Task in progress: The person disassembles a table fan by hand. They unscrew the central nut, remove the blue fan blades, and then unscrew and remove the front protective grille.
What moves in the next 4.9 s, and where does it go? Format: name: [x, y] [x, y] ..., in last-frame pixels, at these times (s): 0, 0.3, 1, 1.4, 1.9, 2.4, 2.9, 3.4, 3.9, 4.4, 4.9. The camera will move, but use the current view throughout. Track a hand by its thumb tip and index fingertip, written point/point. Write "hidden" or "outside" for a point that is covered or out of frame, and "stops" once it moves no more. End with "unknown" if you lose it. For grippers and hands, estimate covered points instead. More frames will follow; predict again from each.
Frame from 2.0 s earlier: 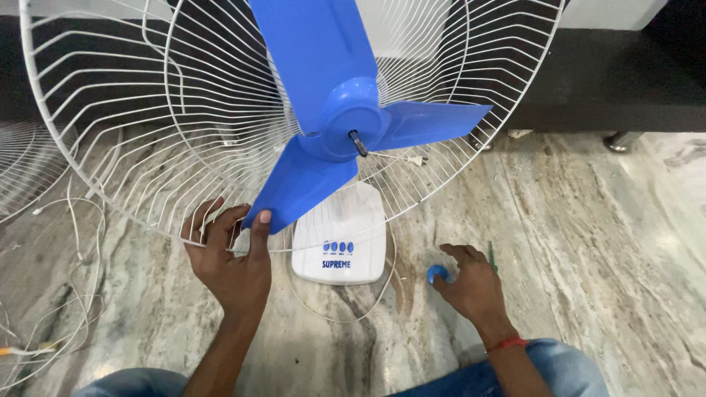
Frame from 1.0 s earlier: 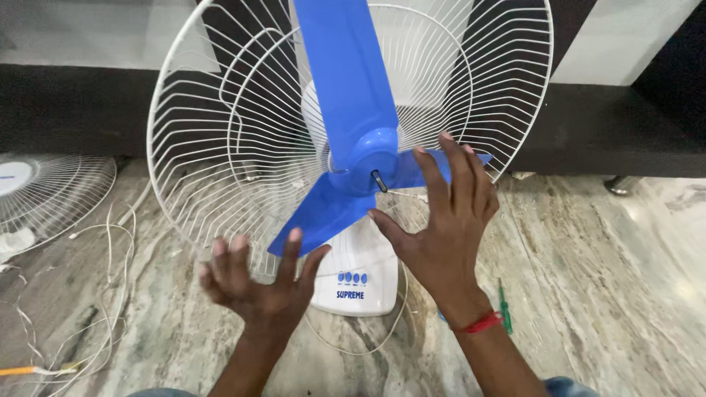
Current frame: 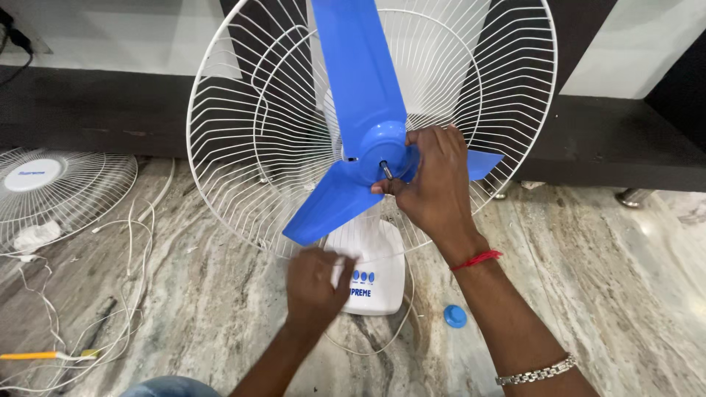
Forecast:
blue three-blade fan rotor: [383, 161] [380, 166] [382, 145] [383, 132] [384, 134] [385, 137] [394, 147] [404, 168] [433, 247] [436, 275] [432, 269]
white table fan with rear grille: [363, 195] [361, 196] [361, 179] [360, 168] [367, 171] stops
left hand: [354, 264]/[341, 254] [366, 313]/[363, 287] [359, 287]/[367, 263] [373, 285]/[373, 269] [367, 165]/[328, 116] [396, 159]/[366, 126] [399, 161]/[374, 128] [402, 176]/[384, 140] [425, 251]/[399, 234] [394, 286]/[364, 247] [322, 279]/[296, 251]
right hand: [370, 192]/[406, 142] [365, 193]/[403, 148] [370, 174]/[405, 129] [371, 163]/[406, 117] [378, 156]/[403, 129] [391, 153]/[398, 134] [390, 156]/[399, 136] [404, 175]/[407, 155] [456, 255]/[464, 240] [463, 286]/[467, 274] [460, 283]/[458, 273]

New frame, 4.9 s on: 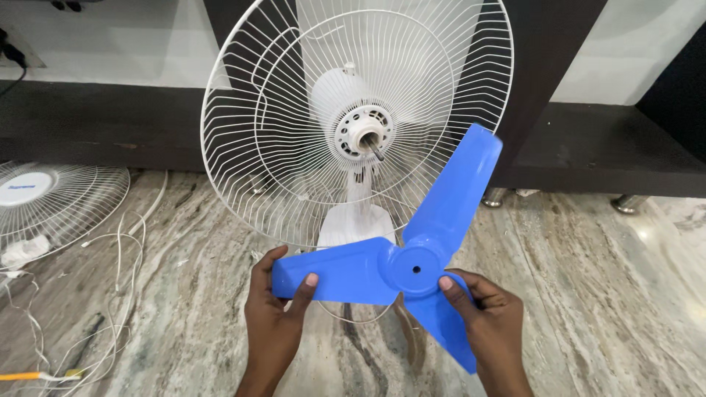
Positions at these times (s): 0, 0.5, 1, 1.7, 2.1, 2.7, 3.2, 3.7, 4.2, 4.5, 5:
blue three-blade fan rotor: [416, 269] [409, 290] [410, 287] [360, 295] [332, 299] [289, 303] [233, 306] [266, 315] [230, 285] [201, 288] [213, 281]
left hand: [311, 277]/[286, 251] [298, 281]/[269, 252] [364, 324]/[360, 298] [355, 312]/[358, 300] [320, 302]/[321, 290] [300, 304]/[290, 294] [226, 307]/[231, 299] [270, 312]/[270, 318] [227, 282]/[211, 299] [195, 294]/[178, 305] [209, 295]/[195, 300]
right hand: [443, 283]/[442, 274] [440, 311]/[437, 289] [438, 316]/[437, 288] [431, 306]/[432, 277] [469, 293]/[460, 288] [445, 293]/[427, 299] [427, 299]/[418, 301] [425, 298]/[420, 298] [434, 306]/[437, 304] [438, 311]/[445, 307] [434, 337]/[439, 315]

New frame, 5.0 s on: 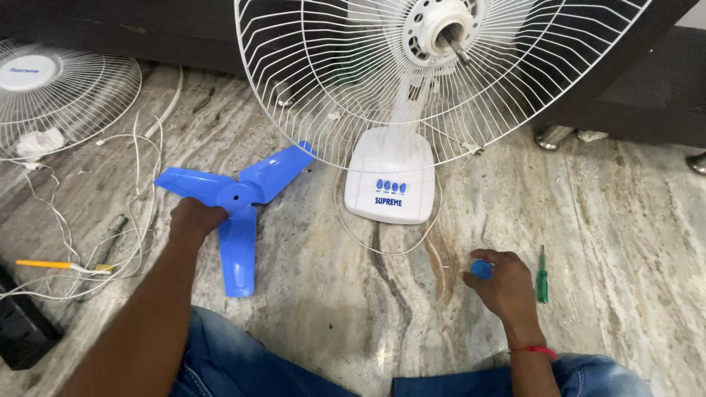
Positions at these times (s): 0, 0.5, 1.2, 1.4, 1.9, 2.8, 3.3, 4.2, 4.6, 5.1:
blue three-blade fan rotor: [236, 197] [238, 198] [238, 198] [238, 198] [238, 198] [237, 199] [233, 186] [219, 184] stops
small blue blade cap: [481, 269] [464, 249] [392, 255] [383, 251] [248, 177] hidden hidden [217, 182] stops
left hand: [231, 211]/[216, 214] [329, 234]/[319, 218] [391, 282]/[405, 227] [384, 269]/[394, 242] [258, 191]/[249, 172] [262, 218]/[237, 177] [259, 218]/[251, 180] [355, 215]/[337, 161] [370, 235]/[357, 187] [365, 240]/[355, 192]
right hand: [468, 276]/[477, 255] [465, 260]/[470, 244] [398, 269]/[399, 248] [397, 270]/[397, 245] [429, 257]/[430, 243] [434, 254]/[434, 242] [438, 252]/[440, 241] [432, 234]/[441, 216] [420, 228]/[439, 197] [417, 233]/[442, 194]

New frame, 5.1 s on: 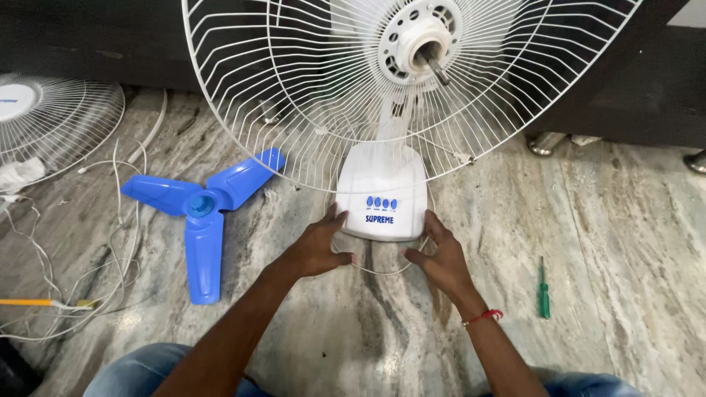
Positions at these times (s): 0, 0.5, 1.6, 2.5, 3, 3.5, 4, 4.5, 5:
white table fan with rear grille: [398, 104] [398, 112] [400, 114] [415, 105] [412, 107] stops
white plastic grille lock nut: [425, 49] [425, 49] [425, 49] [425, 49] [441, 65] stops
left hand: [352, 262]/[341, 211] [348, 282]/[347, 227] [377, 267]/[380, 227] [239, 71]/[150, 45] [248, 101]/[213, 54] [255, 97]/[260, 74] [256, 104]/[257, 78] stops
right hand: [405, 253]/[430, 211] [421, 273]/[425, 229] [402, 276]/[402, 248] [458, 159]/[479, 124] [429, 79]/[495, 21] [402, 67]/[457, 49] [402, 72]/[452, 42] [425, 90]/[417, 41] [418, 45]/[468, 47]

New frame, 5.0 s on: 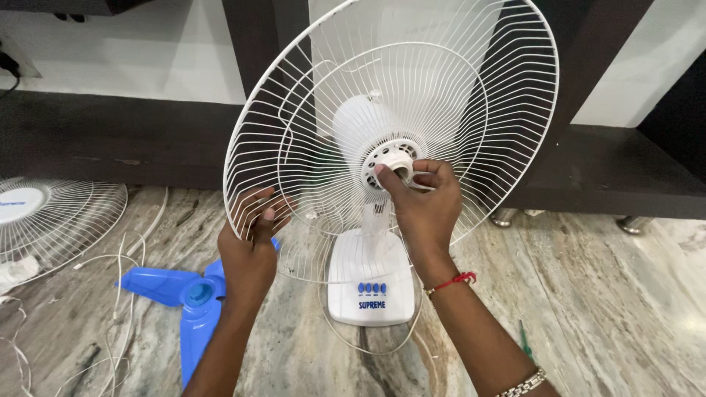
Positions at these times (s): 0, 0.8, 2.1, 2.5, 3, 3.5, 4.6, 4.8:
right hand: [380, 169]/[413, 166] [380, 193]/[386, 162] [382, 179]/[416, 158] [391, 193]/[387, 163] [382, 170]/[416, 161] [388, 195]/[375, 172] [383, 198]/[390, 162] [379, 198]/[381, 166]

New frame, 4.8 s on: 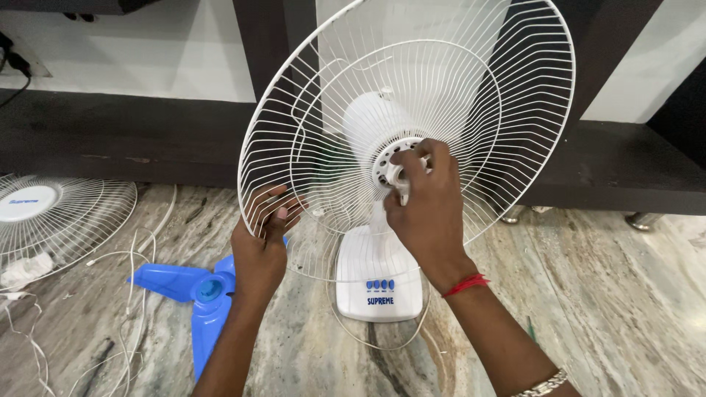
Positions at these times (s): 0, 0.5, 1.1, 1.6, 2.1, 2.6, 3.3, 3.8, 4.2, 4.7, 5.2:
right hand: [390, 194]/[394, 162] [387, 183]/[422, 154] [395, 178]/[407, 170] [397, 192]/[400, 160] [399, 166]/[429, 152] [403, 191]/[390, 163] [394, 171]/[423, 155] [393, 194]/[387, 168] [400, 166]/[421, 158] [394, 194]/[398, 165] [396, 176]/[424, 163]

